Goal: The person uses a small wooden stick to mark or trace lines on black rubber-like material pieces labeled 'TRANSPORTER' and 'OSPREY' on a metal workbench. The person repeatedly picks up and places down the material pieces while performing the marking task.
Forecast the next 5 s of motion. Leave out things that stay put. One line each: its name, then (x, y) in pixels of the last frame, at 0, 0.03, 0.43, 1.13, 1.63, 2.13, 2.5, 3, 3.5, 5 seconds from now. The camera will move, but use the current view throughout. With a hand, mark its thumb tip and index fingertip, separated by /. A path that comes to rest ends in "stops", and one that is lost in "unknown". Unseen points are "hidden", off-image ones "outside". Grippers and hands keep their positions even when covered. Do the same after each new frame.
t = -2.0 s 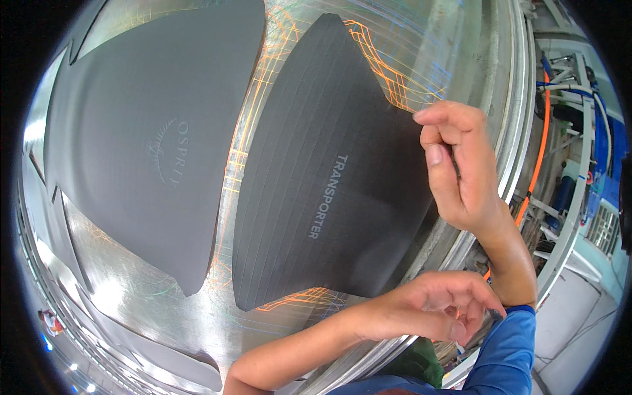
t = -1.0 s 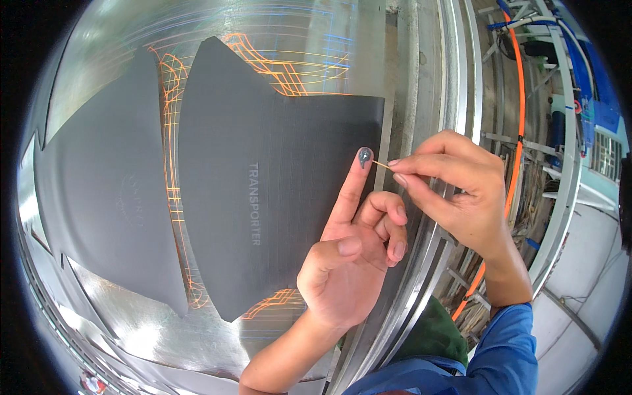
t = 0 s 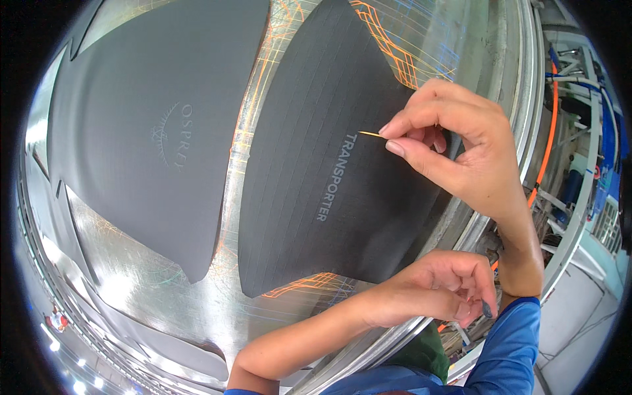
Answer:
left hand: (463, 314)/(485, 307) (465, 313)/(486, 305) (475, 304)/(490, 301) (476, 303)/(489, 301) (478, 302)/(489, 300) (477, 302)/(489, 299) (478, 301)/(490, 298) (478, 302)/(489, 299) (480, 299)/(488, 299) (475, 302)/(486, 299)

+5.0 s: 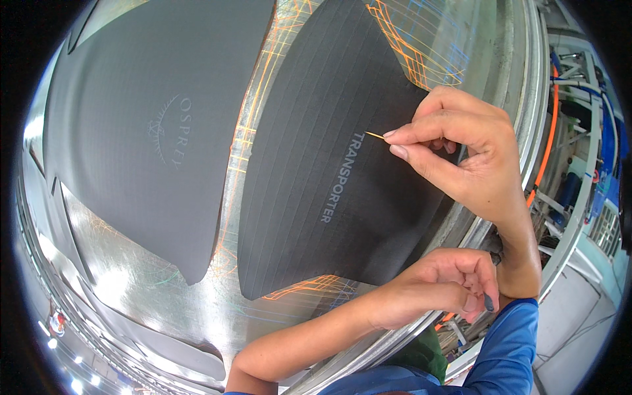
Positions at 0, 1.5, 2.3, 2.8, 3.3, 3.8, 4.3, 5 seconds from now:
small wooden stick: (377, 136) hidden hidden hidden (219, 390) (238, 357) (238, 351) (250, 357)
left hand: (477, 306)/(488, 302) (363, 342)/(383, 301) outside outside outside (231, 394)/(221, 374) (228, 384)/(223, 372) (226, 385)/(222, 379)
right hand: (406, 148)/(397, 139) (443, 43)/(439, 33) (248, 383)/(243, 376) (220, 377)/(218, 375) (226, 391)/(224, 388) (241, 358)/(238, 356) (242, 354)/(239, 349) (250, 356)/(248, 360)

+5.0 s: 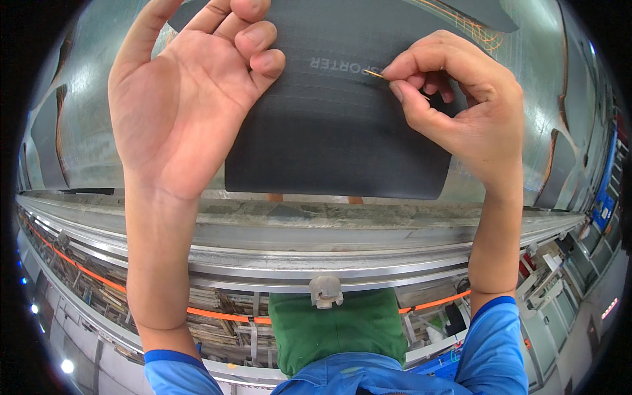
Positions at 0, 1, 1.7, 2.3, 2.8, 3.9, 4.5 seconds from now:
small wooden stick: (376, 74) (373, 76) (375, 75) (372, 76) (375, 74) hidden (428, 39)

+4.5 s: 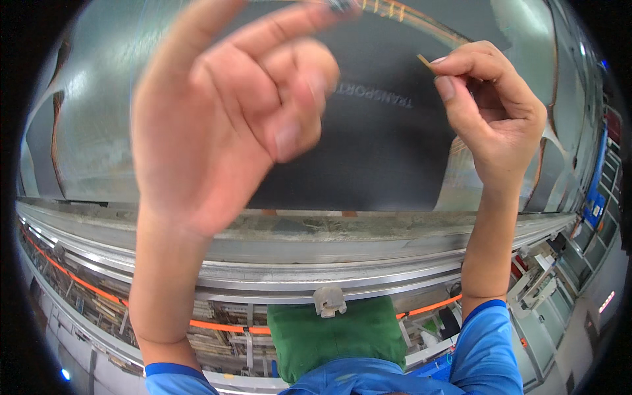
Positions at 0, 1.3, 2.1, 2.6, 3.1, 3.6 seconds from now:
small wooden stick: (426, 62) (367, 55) (375, 97) stops
left hand: outside/(348, 12) (266, 1)/(363, 54) outside/(299, 1) outside/(290, 3) outside/(286, 11) outside/(293, 4)
right hand: (445, 81)/(438, 66) (393, 73)/(386, 60) (407, 103)/(393, 96) stops

